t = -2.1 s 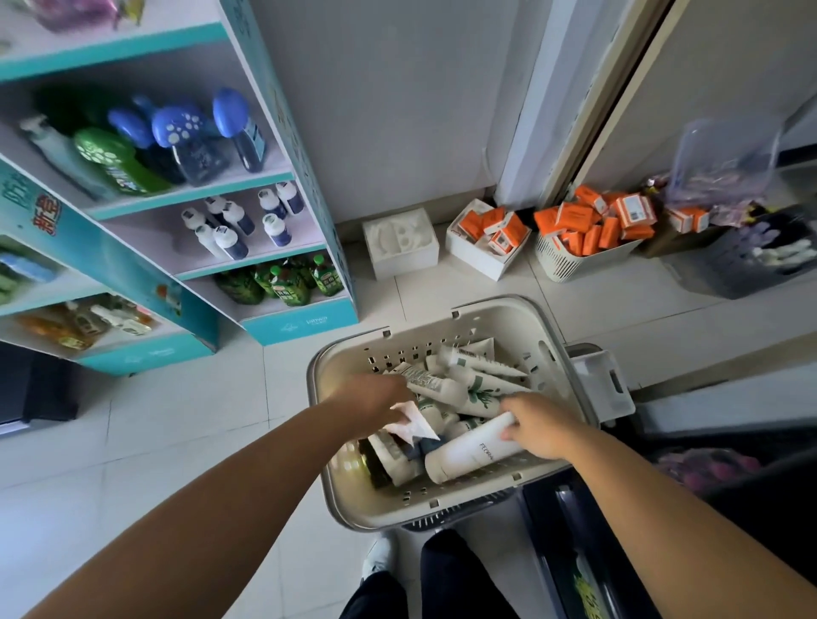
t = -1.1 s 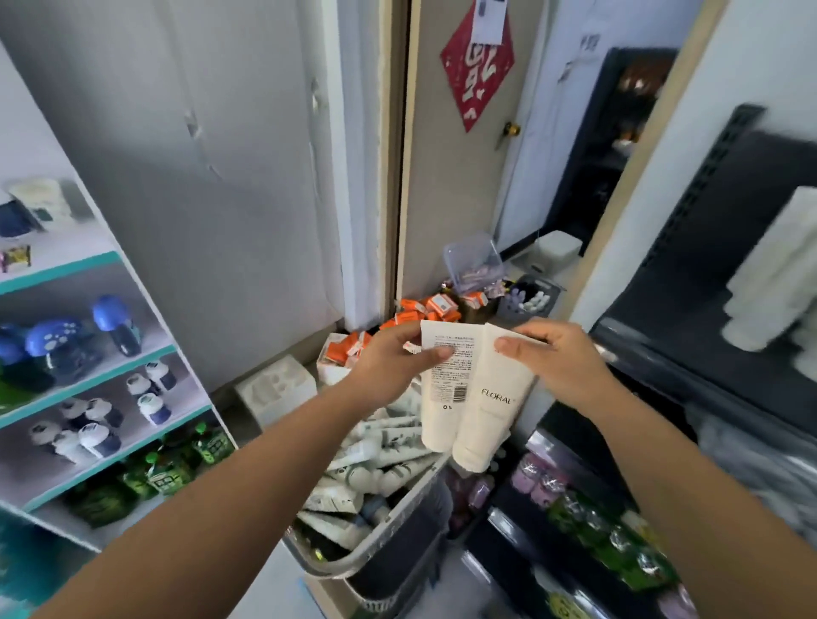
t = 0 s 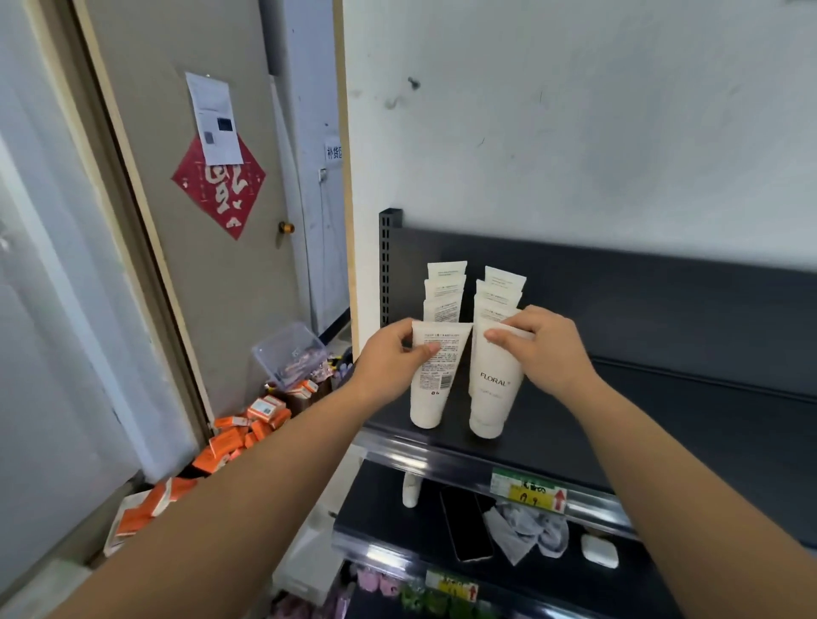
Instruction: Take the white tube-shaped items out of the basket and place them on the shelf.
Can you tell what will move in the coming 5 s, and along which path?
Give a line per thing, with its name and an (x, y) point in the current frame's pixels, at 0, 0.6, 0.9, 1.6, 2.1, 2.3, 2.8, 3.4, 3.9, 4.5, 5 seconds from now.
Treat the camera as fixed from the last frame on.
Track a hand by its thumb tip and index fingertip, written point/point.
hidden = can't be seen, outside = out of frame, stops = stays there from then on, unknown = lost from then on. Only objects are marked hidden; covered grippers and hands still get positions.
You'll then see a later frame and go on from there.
large white Floral tube: (435, 373) (427, 363) (427, 364) (424, 354) stops
left hand: (438, 342)/(437, 332) (430, 352)/(424, 334) (413, 349)/(414, 321) (195, 416)/(180, 342) outside outside outside/(32, 607) outside outside outside outside
right hand: (489, 330)/(494, 330) (481, 338)/(491, 338) (486, 323)/(485, 316) (301, 361)/(305, 306) (143, 441)/(149, 375) (122, 473)/(124, 417) (134, 575)/(124, 539) outside/(189, 613) outside (165, 616)/(171, 618) (142, 595)/(154, 586)

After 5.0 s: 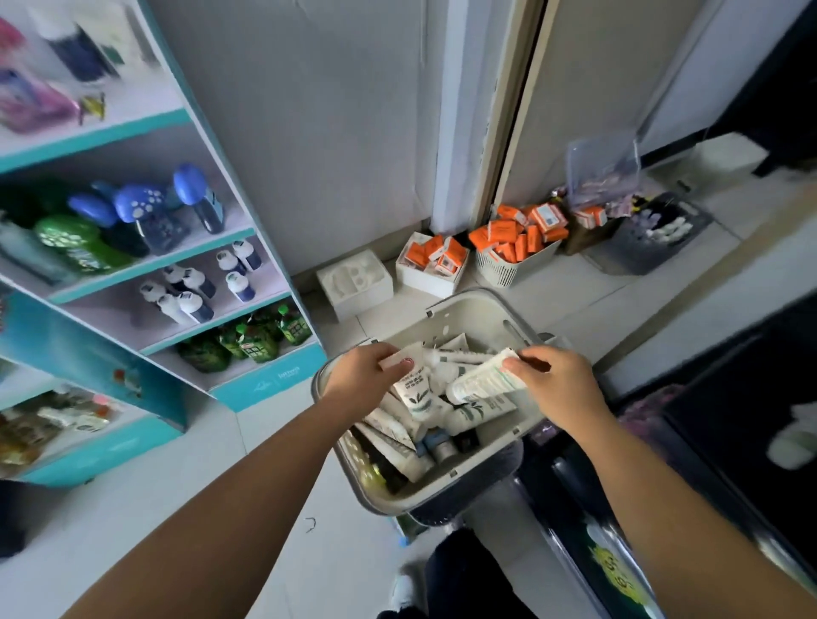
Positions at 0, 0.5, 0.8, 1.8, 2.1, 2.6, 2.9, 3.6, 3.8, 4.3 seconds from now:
white tube with green leaf print: (412, 383) (606, 425) outside hidden hidden hidden hidden hidden hidden hidden
white tube with green seaweed print: (485, 379) outside hidden hidden hidden hidden hidden hidden hidden hidden
left hand: (411, 359)/(405, 359) (611, 369)/(598, 352) outside unknown
right hand: (510, 362)/(514, 358) (761, 390)/(762, 394) outside unknown

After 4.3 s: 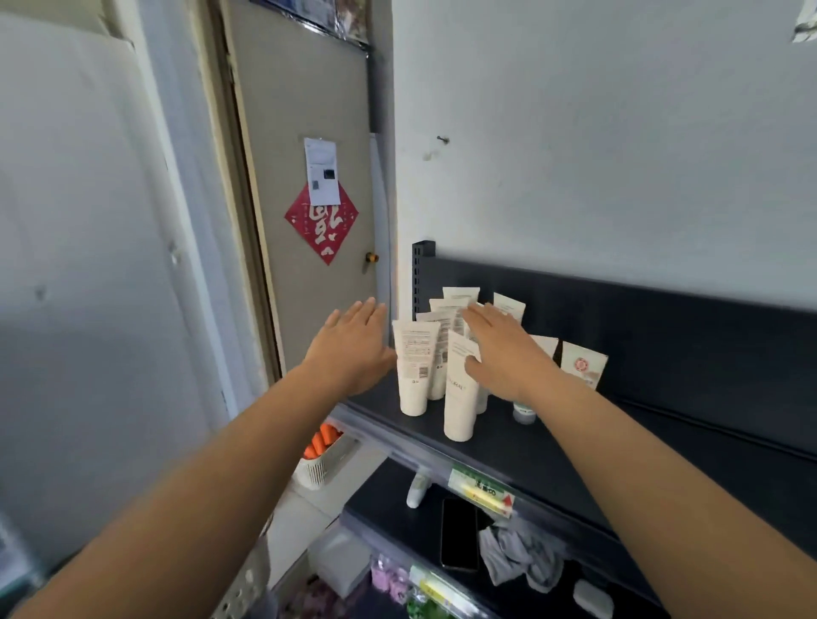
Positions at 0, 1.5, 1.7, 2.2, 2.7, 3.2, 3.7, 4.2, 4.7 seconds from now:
white tube with green leaf print: hidden (149, 602) (149, 602) (149, 602) (158, 601) (172, 616) (160, 614) (152, 593) (103, 571)
white tube with green leaf print: hidden (208, 587) (208, 587) (208, 587) (209, 598) (215, 608) (202, 618) (194, 603) (155, 554)
left hand: (390, 342)/(382, 296) (47, 525)/(63, 473) (73, 545)/(88, 498) (121, 595)/(127, 569) (155, 595)/(130, 610) (168, 593)/(135, 613) (168, 595)/(150, 612) (170, 566)/(168, 581) (113, 552)/(119, 550)
right hand: (469, 353)/(463, 303) (119, 490)/(130, 443) (142, 512)/(152, 471) (207, 553)/(214, 534) (212, 579)/(224, 578) (214, 591)/(229, 578) (198, 605)/(214, 590) (186, 595)/(203, 586) (156, 556)/(158, 540)

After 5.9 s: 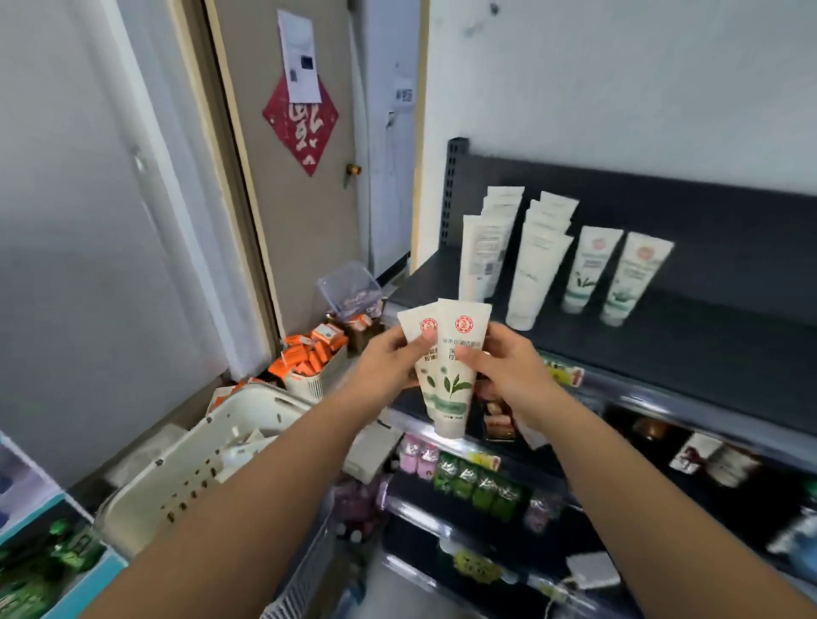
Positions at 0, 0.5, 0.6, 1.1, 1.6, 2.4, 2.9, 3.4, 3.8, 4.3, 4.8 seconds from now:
white tube with green leaf print: (424, 355) (616, 336) (629, 331) (607, 300) (584, 295) (595, 292) stops
white tube with green leaf print: (456, 368) (657, 350) (669, 346) (663, 313) (630, 302) (630, 305) (628, 306) (635, 302) (641, 296) stops
left hand: (432, 337)/(438, 333) (649, 313)/(642, 305) (666, 304)/(657, 297) (633, 270)/(629, 257) (602, 255)/(617, 233) (616, 255)/(631, 228) (637, 256)/(642, 219) (620, 268)/(616, 212) (507, 297)/(496, 237) (305, 321)/(290, 267) (189, 387)/(174, 344)
right hand: (456, 349)/(455, 330) (677, 336)/(671, 309) (693, 329)/(687, 303) (677, 296)/(685, 278) (645, 276)/(651, 262) (656, 266)/(661, 257) (662, 267)/(658, 253) (677, 264)/(671, 237) (575, 282)/(570, 235) (366, 295)/(364, 247) (249, 351)/(247, 314)

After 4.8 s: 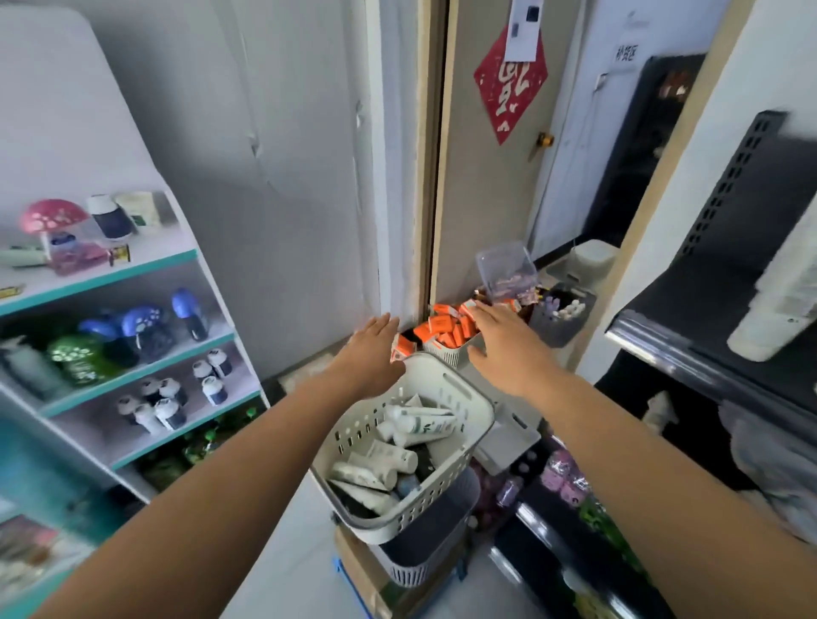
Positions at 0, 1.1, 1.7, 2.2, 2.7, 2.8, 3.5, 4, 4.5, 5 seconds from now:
white tube with green leaf print: hidden hidden (352, 460) (380, 437) (373, 401) (378, 396) (565, 410) outside outside outside
white tube with green leaf print: hidden (415, 407) (417, 415) (427, 439) (419, 403) (427, 403) (607, 414) outside outside outside
left hand: (402, 359)/(393, 311) (370, 458)/(348, 454) (365, 476)/(342, 466) (366, 440)/(358, 435) (371, 391)/(362, 389) (374, 383)/(366, 380) (573, 383)/(570, 373) outside outside outside
right hand: (468, 340)/(469, 299) (430, 413)/(436, 420) (417, 417)/(426, 427) (421, 438)/(421, 433) (410, 391)/(408, 389) (409, 386)/(417, 381) (604, 399)/(604, 382) outside outside outside

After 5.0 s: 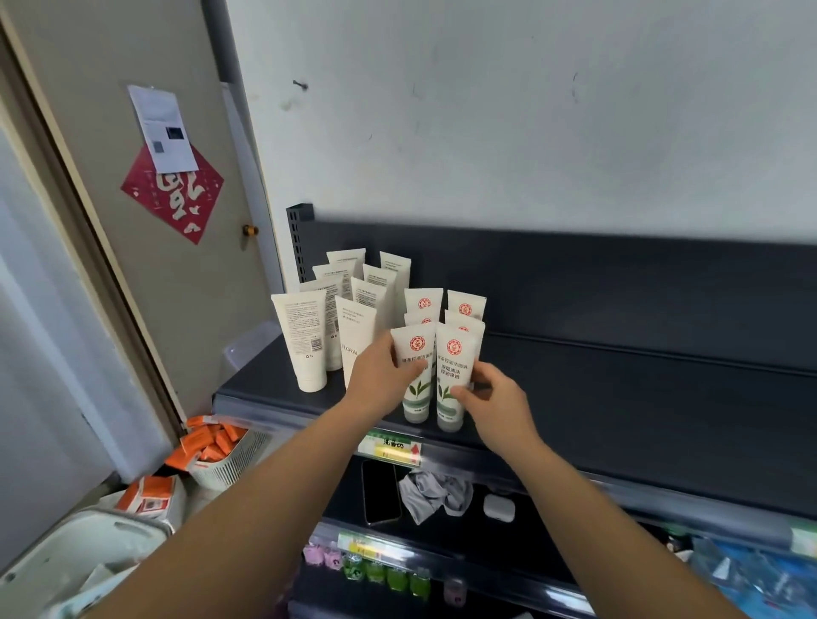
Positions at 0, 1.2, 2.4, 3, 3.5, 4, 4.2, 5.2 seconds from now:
white tube with green print: (94, 595) (94, 595) (94, 595) (94, 595) (86, 602) (97, 600) (67, 596) (31, 599)
left hand: (425, 358)/(412, 339) (271, 482)/(277, 420) outside outside outside outside outside outside
right hand: (453, 388)/(456, 364) (348, 480)/(370, 428) (39, 574)/(46, 526) (86, 616)/(98, 590) (96, 589)/(105, 598) (90, 597)/(103, 597) (68, 595)/(73, 588) (30, 574)/(16, 574)

